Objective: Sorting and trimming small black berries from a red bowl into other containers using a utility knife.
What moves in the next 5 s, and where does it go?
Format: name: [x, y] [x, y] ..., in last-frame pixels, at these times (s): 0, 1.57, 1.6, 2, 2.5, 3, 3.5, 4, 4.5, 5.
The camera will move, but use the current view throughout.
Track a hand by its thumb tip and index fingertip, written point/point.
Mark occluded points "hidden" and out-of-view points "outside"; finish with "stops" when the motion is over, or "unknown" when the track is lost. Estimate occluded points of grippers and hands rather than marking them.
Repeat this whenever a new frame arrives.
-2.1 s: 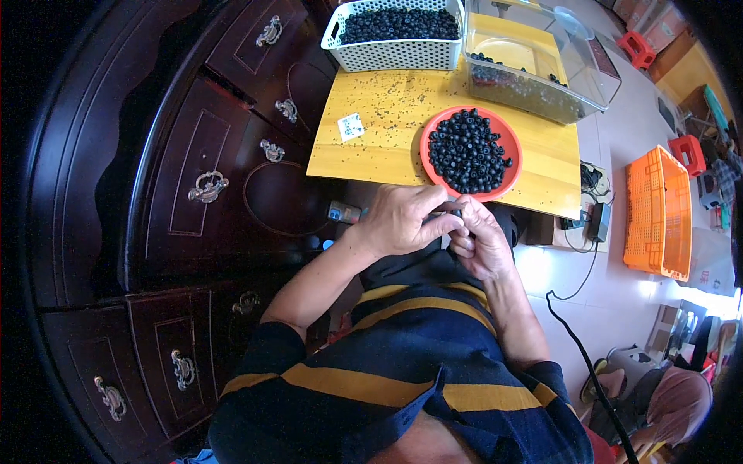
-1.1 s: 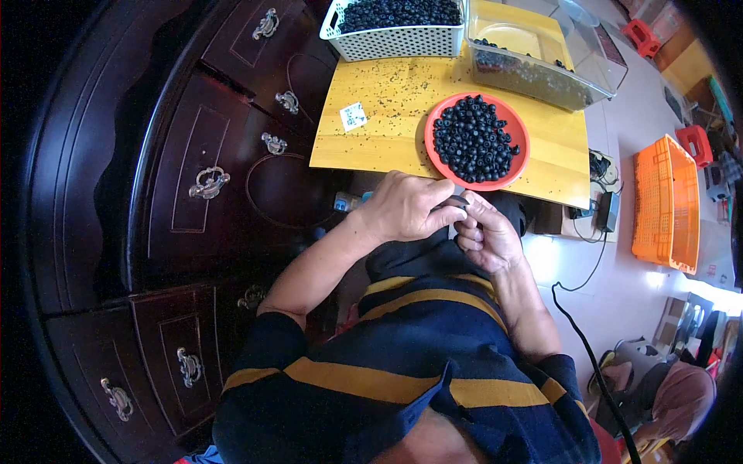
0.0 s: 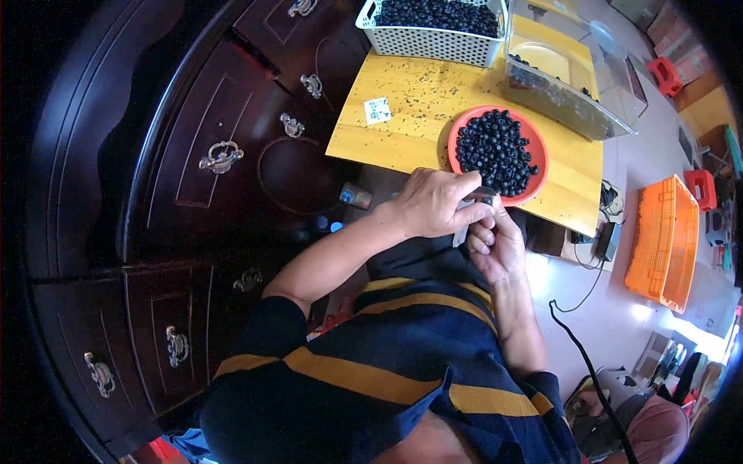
utility knife with blue handle: [477, 195] [494, 198] [495, 198] [492, 181] [464, 32] [483, 120] [490, 206] [487, 205] [488, 211] [489, 201]
small black berry: [489, 201] hidden hidden [499, 186] hidden hidden hidden hidden hidden hidden
small black berry: hidden hidden hidden hidden [503, 229] [503, 223] [502, 218] [502, 212] [500, 214] [497, 209]
left hand: [487, 210]/[466, 194] [499, 207]/[475, 200] [500, 208]/[476, 202] [499, 198]/[495, 181] [481, 56]/[468, 22] [496, 243]/[500, 221] [493, 222]/[495, 206] [498, 225]/[489, 203] [501, 227]/[480, 208] [504, 222]/[482, 201]
right hand: [499, 196]/[486, 203] [508, 197]/[504, 203] [508, 197]/[504, 203] [507, 188]/[500, 194] [521, 195]/[503, 183] [519, 199]/[494, 184] [505, 211]/[491, 211] [516, 207]/[502, 204] [511, 210]/[502, 213] [512, 202]/[505, 206]

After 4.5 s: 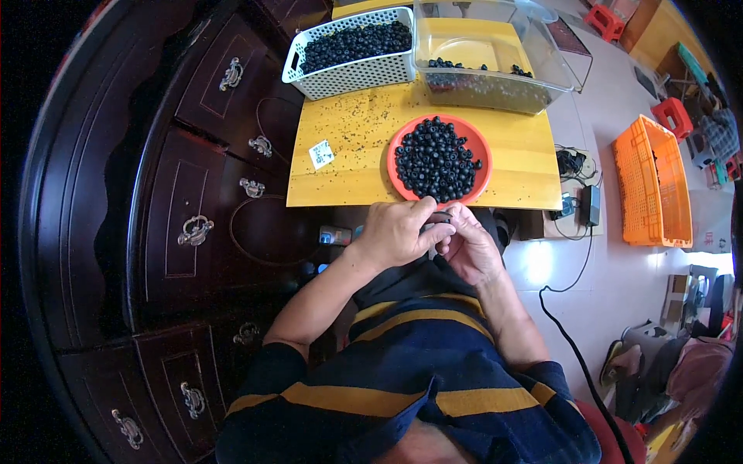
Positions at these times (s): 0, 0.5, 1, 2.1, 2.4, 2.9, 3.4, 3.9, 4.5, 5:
utility knife with blue handle: [435, 218] [433, 209] [439, 211] [399, 169] [353, 83] [385, 169] [387, 171] [390, 172] [392, 168] [394, 164]
handful of black berries: hidden hidden hidden hidden hidden hidden hidden hidden [441, 159] [483, 143]
left hand: [451, 230]/[427, 218] [453, 224]/[426, 211] [454, 222]/[427, 213] [402, 190]/[399, 174] [377, 95]/[360, 79] [402, 179]/[386, 166] [403, 180]/[391, 182] [406, 181]/[391, 186] [407, 179]/[392, 183] [409, 176]/[393, 181]
right hand: [457, 211]/[450, 217] [457, 203]/[451, 209] [461, 205]/[452, 205] [461, 208]/[457, 204] [467, 204]/[470, 194] [425, 198]/[429, 174] [426, 187]/[433, 174] [426, 174]/[438, 171] [426, 159]/[441, 149] [489, 115]/[472, 122]

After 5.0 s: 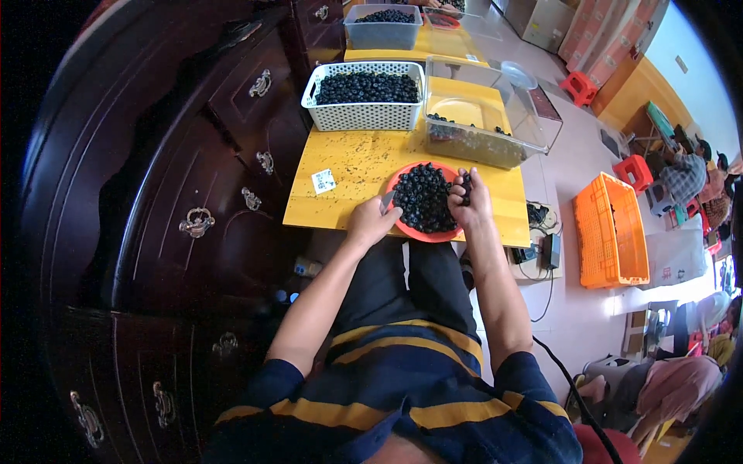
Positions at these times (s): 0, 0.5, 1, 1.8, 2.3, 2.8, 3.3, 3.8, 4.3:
utility knife with blue handle: [387, 201] [386, 197] [379, 195] [377, 197] [374, 195] [374, 200] [408, 216] [409, 227] [402, 236]
handful of black berries: [466, 189] [454, 208] [447, 204] [455, 201] [461, 215] [446, 219] hidden hidden hidden
left hand: [399, 212]/[383, 216] [399, 206]/[382, 209] [394, 203]/[385, 206] [390, 205]/[376, 212] [389, 203]/[380, 213] [387, 208]/[380, 214] [424, 223]/[425, 201] [429, 226]/[435, 210] [427, 234]/[429, 221]
right hand: [473, 166]/[459, 171] [460, 184]/[450, 186] [449, 182]/[437, 183] [458, 182]/[449, 178] [466, 194]/[459, 183] [452, 196]/[434, 197] [443, 206]/[421, 216] [440, 210]/[426, 225] [442, 213]/[437, 231]

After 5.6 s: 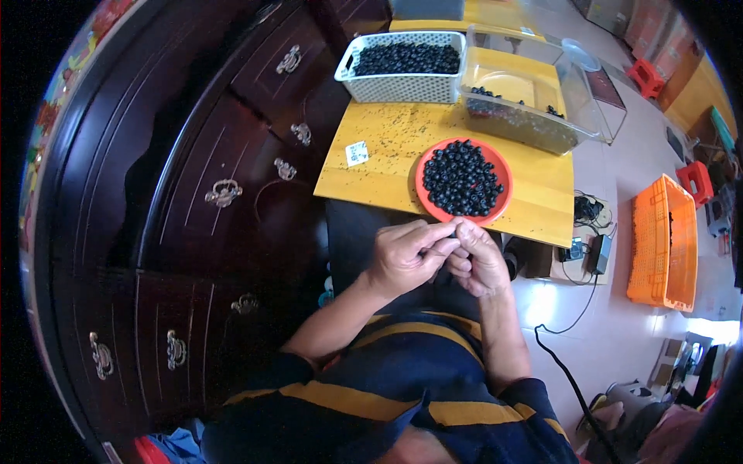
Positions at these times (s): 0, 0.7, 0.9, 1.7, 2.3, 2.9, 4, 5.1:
utility knife with blue handle: hidden [452, 235] [444, 231] [439, 209] [467, 200] [480, 195] [483, 193] [475, 201]
small black berry: hidden hidden hidden [463, 221] [476, 207] hidden hidden hidden
left hand: [455, 240]/[457, 225] [460, 237]/[452, 227] [442, 227]/[443, 224] [446, 224]/[440, 205] [481, 216]/[457, 198] [489, 206]/[466, 193] [489, 201]/[479, 189] [473, 208]/[477, 194]
right hand: [465, 222]/[453, 231] [475, 218]/[461, 218] [468, 213]/[456, 215] [477, 210]/[463, 215] [484, 196]/[474, 201] [497, 185]/[489, 196] [490, 193]/[483, 193] [493, 184]/[470, 171]

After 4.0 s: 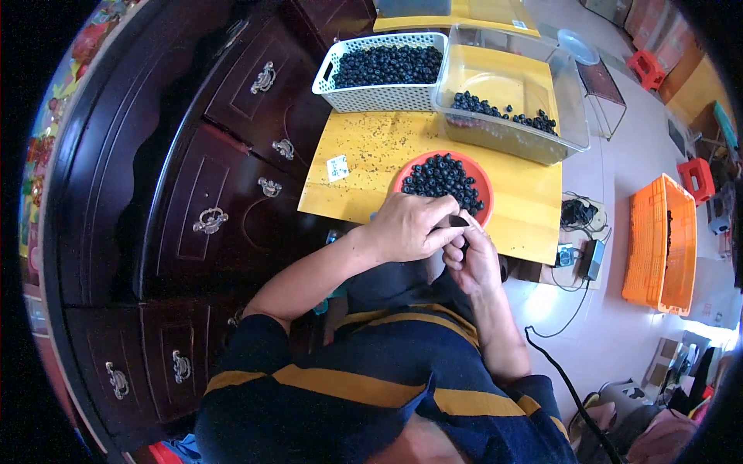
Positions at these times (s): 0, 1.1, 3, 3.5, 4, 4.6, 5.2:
utility knife with blue handle: [454, 220] [449, 222] [427, 224] [424, 228] [427, 230] [421, 217] [425, 227]
left hand: [460, 229]/[450, 216] [447, 229]/[452, 215] [444, 246]/[423, 225] [441, 247]/[418, 230] [439, 245]/[414, 233] [440, 239]/[415, 220] [434, 240]/[413, 227]
right hand: [464, 216]/[457, 216] [470, 203]/[446, 190] [452, 221]/[442, 231] [446, 224]/[440, 234] [443, 227]/[441, 235] [447, 221]/[439, 226] [439, 221]/[437, 230]

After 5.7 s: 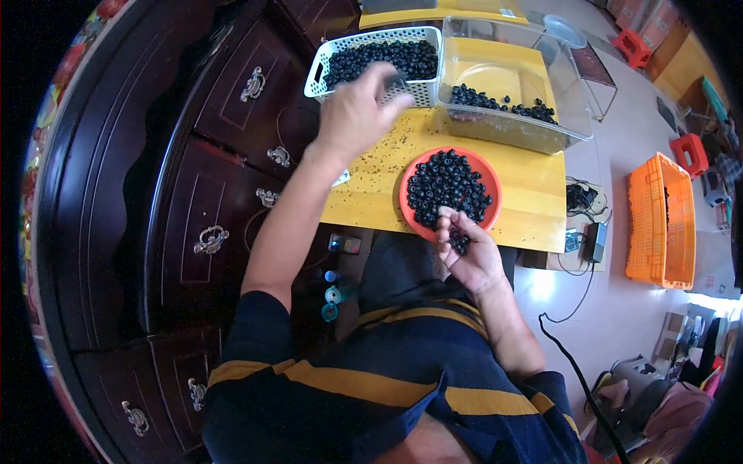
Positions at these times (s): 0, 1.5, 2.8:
utility knife with blue handle: [392, 84] [441, 222] [390, 153]
left hand: [409, 110]/[393, 87] [446, 230]/[447, 213] [387, 162]/[388, 146]
right hand: [462, 213]/[441, 212] [460, 214]/[442, 207] [520, 187]/[520, 161]

